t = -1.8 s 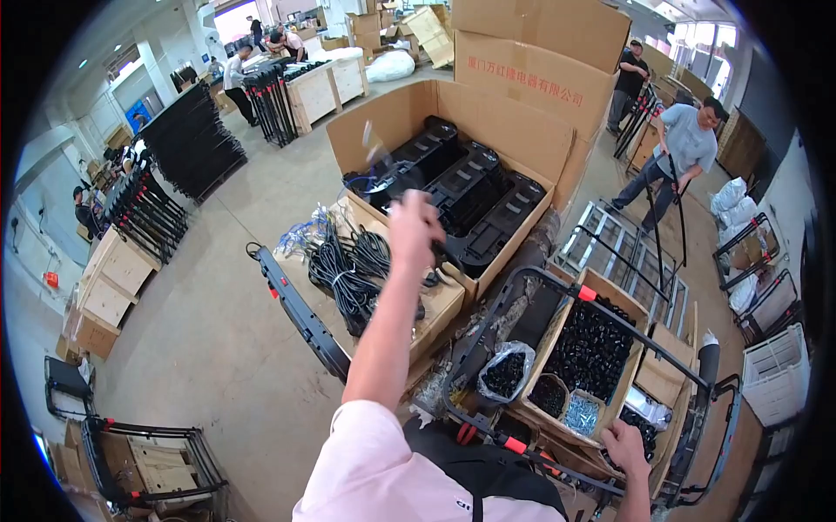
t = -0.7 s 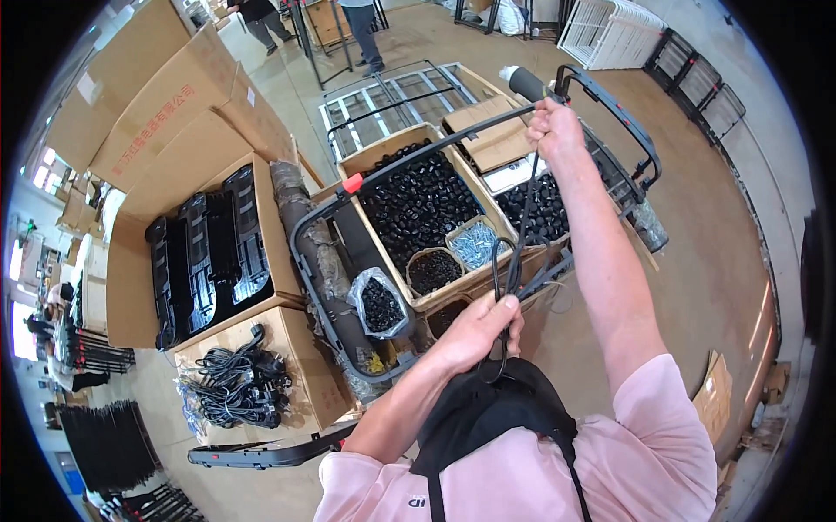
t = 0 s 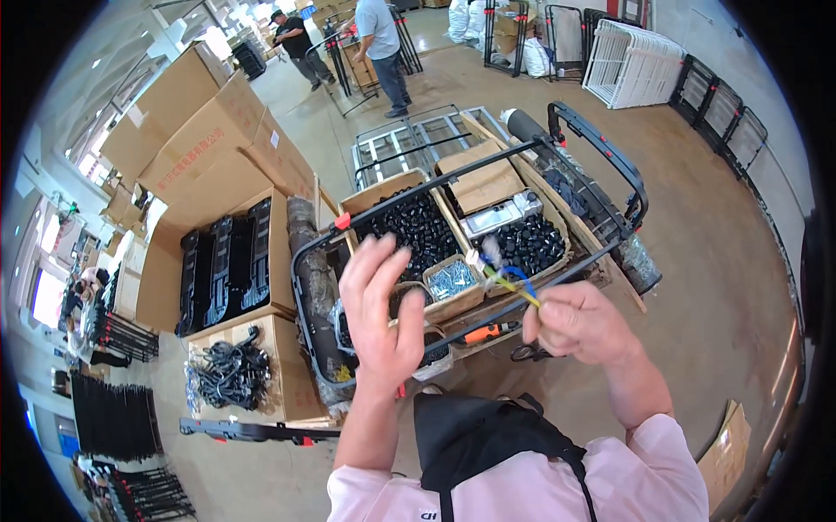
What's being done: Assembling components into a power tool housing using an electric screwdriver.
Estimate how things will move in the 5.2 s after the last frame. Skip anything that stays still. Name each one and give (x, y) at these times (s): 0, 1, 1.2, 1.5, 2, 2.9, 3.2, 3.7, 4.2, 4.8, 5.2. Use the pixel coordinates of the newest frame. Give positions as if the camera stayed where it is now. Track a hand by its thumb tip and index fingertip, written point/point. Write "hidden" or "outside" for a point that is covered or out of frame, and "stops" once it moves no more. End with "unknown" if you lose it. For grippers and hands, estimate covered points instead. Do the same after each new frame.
black power cord with colored wire ends: (538, 326) (476, 367) (452, 372) (427, 377) (398, 401) (382, 403) (385, 407) (384, 408) (382, 409) (367, 408) (382, 408)
left hand: (410, 293)/(403, 254) (439, 357)/(443, 347) (415, 352)/(412, 341) (394, 358)/(391, 350) (383, 392)/(382, 387) (370, 391)/(377, 391) (373, 392)/(379, 393) (368, 391)/(378, 395) (370, 391)/(379, 391) (366, 416)/(365, 412) (380, 415)/(393, 416)
right hand: (545, 307)/(530, 338) (476, 371)/(488, 375) (450, 375)/(464, 379) (425, 380)/(439, 382) (396, 404)/(396, 398) (382, 404)/(382, 399) (388, 411)/(394, 409) (384, 413)/(388, 410) (380, 414)/(383, 411) (370, 401)/(379, 405) (363, 373)/(375, 375)

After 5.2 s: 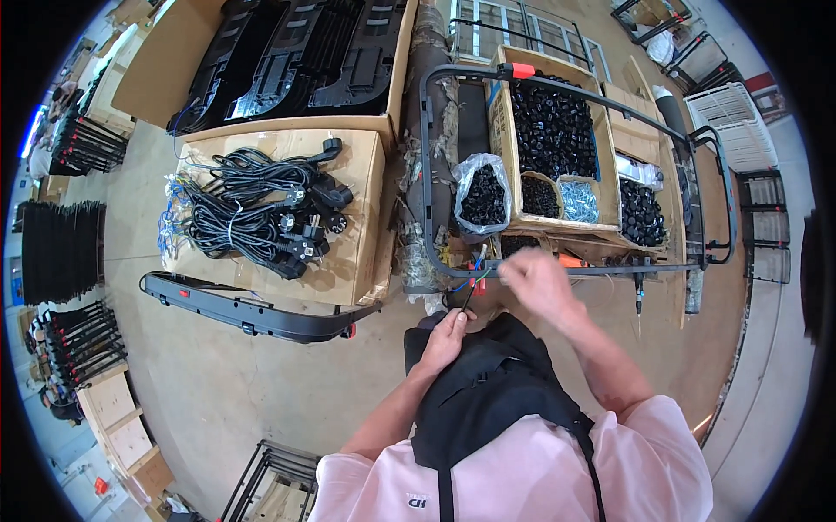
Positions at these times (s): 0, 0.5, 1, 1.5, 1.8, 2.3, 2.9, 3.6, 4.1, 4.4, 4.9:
black power cord with colored wire ends: (465, 305) (468, 296) (462, 270) (458, 258) (462, 264) (465, 263) (465, 260) (468, 267) (465, 275) (467, 276) (463, 297)
small black cord clip: hidden hidden hidden hidden hidden hidden (493, 189) (517, 292) (469, 281) stops
left hand: (464, 315)/(472, 318) (465, 315)/(475, 314) (462, 289)/(469, 292) (466, 284)/(469, 288) (469, 281)/(475, 286) (470, 279)/(476, 284) (470, 276)/(475, 283) (468, 280)/(474, 287) (467, 279)/(465, 281) (467, 281)/(470, 286) (464, 298)/(463, 296)
right hand: (505, 270)/(508, 275) (488, 201)/(483, 216) (466, 190)/(457, 192) (447, 213)/(453, 225) (477, 191)/(476, 195) (485, 194)/(492, 183) (498, 188)/(498, 185) (526, 291)/(517, 290) (473, 277)/(466, 280) (475, 277)/(465, 279) (466, 300)/(452, 289)

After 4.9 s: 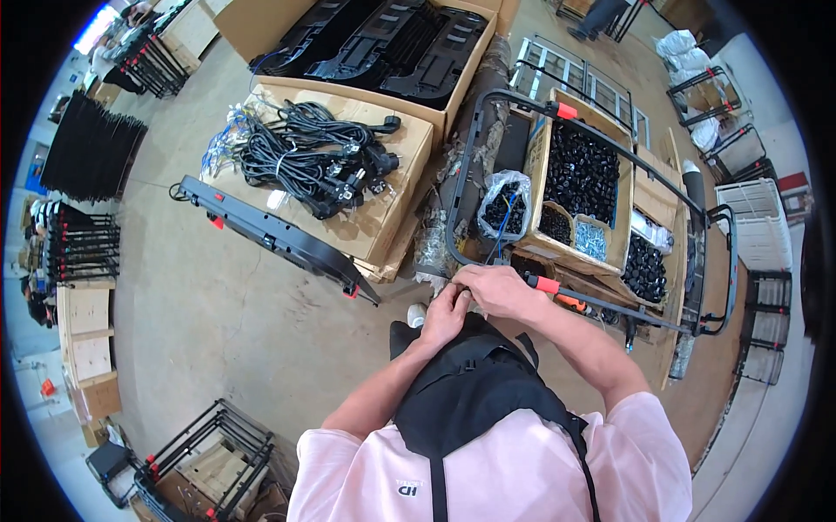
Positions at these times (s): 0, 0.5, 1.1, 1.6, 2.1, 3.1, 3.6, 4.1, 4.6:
black power cord with colored wire ends: (465, 290) (462, 287) (457, 285) (462, 284) (464, 290) (465, 285) (462, 282) (466, 262) (469, 262)
red-handled pliers: (480, 291) (480, 291) (480, 291) (480, 291) (479, 291) (474, 316) (474, 312) (481, 312) (469, 305)
left hand: (466, 292)/(464, 292) (462, 295)/(462, 295) (463, 290)/(467, 296) (462, 292)/(465, 298) (461, 296)/(461, 298) (466, 291)/(470, 298) (462, 288)/(466, 297) (463, 261)/(454, 265) (492, 246)/(474, 245)
right hand: (468, 289)/(458, 277) (484, 289)/(478, 278) (472, 288)/(467, 284) (472, 289)/(469, 284) (472, 299)/(484, 290) (481, 335)/(492, 307) (480, 343)/(490, 302) (478, 343)/(491, 295) (462, 329)/(482, 292)

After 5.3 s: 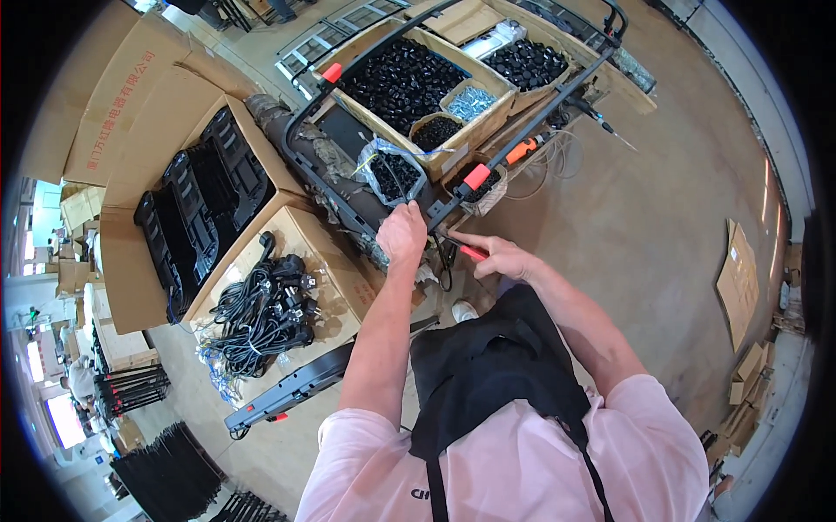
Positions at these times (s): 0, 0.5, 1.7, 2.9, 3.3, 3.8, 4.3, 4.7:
black power cord with colored wire ends: (431, 238) (428, 242) (428, 246) (445, 258) stops
red-handled pliers: (468, 249) (485, 248) (457, 230) stops
black vented plastic housing cover: (202, 209) (202, 209) (202, 209) (202, 209) (197, 207) (195, 195) (356, 177) (355, 179)
left hand: (414, 203)/(410, 218) (409, 207)/(406, 227) (409, 211)/(409, 232) (224, 241)/(205, 247) (231, 246)/(217, 245) (201, 227)/(206, 227) (388, 237)/(378, 242) (386, 237)/(365, 240)
right hand: (481, 277)/(453, 235) (494, 268)/(488, 256) (437, 255)/(437, 260) (495, 215)/(491, 216) (461, 203)/(457, 203) (444, 169)/(436, 173) (380, 181)/(385, 190) (375, 188)/(380, 196)

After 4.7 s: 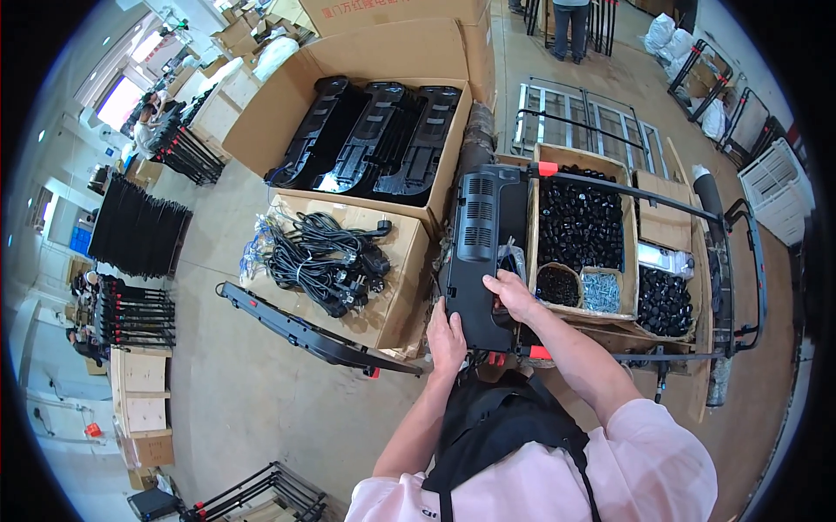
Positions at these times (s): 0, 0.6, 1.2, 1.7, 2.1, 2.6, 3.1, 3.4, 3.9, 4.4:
orange electric screwdriver: (590, 351) (590, 351) (590, 351) (610, 347) (615, 371) (637, 391) (637, 358) (619, 330) (517, 257) (463, 201)
handful of small black screws: hidden hidden hidden (539, 347) (539, 345) (543, 349) (530, 376) (518, 371) (486, 292) (488, 274)
left hand: (454, 315)/(440, 298) (476, 346)/(474, 335) (543, 358)/(550, 337) (538, 353)/(539, 343) (545, 333)/(546, 338) (549, 335)/(550, 338) (538, 360)/(539, 370) (517, 347)/(526, 356) (476, 271)/(488, 272) (475, 257)/(491, 257)
right hand: (485, 277)/(481, 284) (559, 287)/(553, 291) (579, 352)/(574, 356) (597, 340)/(596, 347) (608, 370)/(606, 364) (607, 400)/(623, 375) (603, 369)/(614, 334) (585, 344)/(594, 306) (521, 284)/(526, 247) (482, 234)/(488, 204)

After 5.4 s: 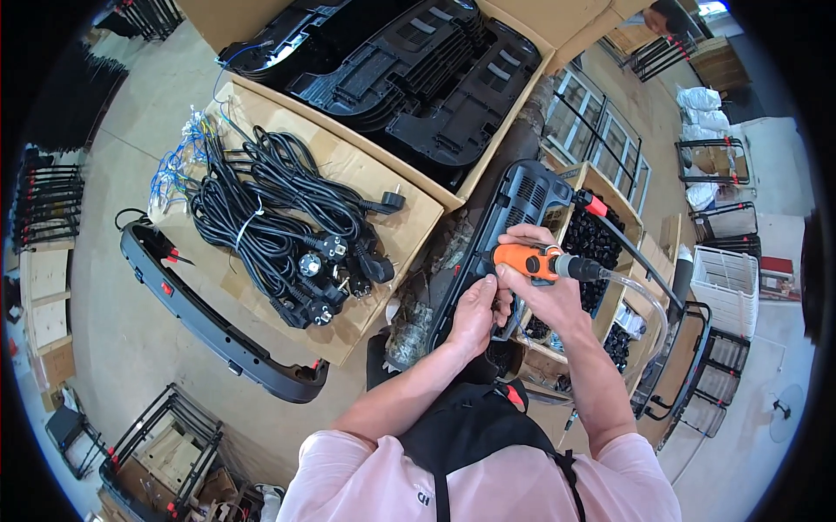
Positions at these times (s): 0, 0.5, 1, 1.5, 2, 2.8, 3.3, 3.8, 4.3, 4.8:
orange electric screwdriver: (532, 262) (529, 265) (582, 333) (588, 400) (563, 417) (526, 423) (533, 430) (517, 422) (494, 417) (494, 411)
handful of small black screws: (498, 304) (503, 307) (489, 324) (502, 374) (485, 416) (462, 401) (462, 398) (458, 398) (452, 399) (444, 397)
left hand: (489, 276)/(505, 288) (499, 284)/(511, 285) (488, 301)/(499, 304) (504, 355)/(512, 355) (491, 396)/(499, 398) (465, 380)/(476, 384) (462, 375)/(473, 381) (457, 376)/(470, 380) (455, 379)/(466, 382) (446, 374)/(459, 382)
right hand: (504, 268)/(513, 234) (501, 275)/(505, 247) (552, 338)/(572, 300) (563, 406)/(584, 377) (541, 419)/(559, 394) (504, 423)/(512, 406) (507, 433)/(521, 407) (493, 423)/(506, 397) (471, 415)/(479, 399) (473, 415)/(481, 394)

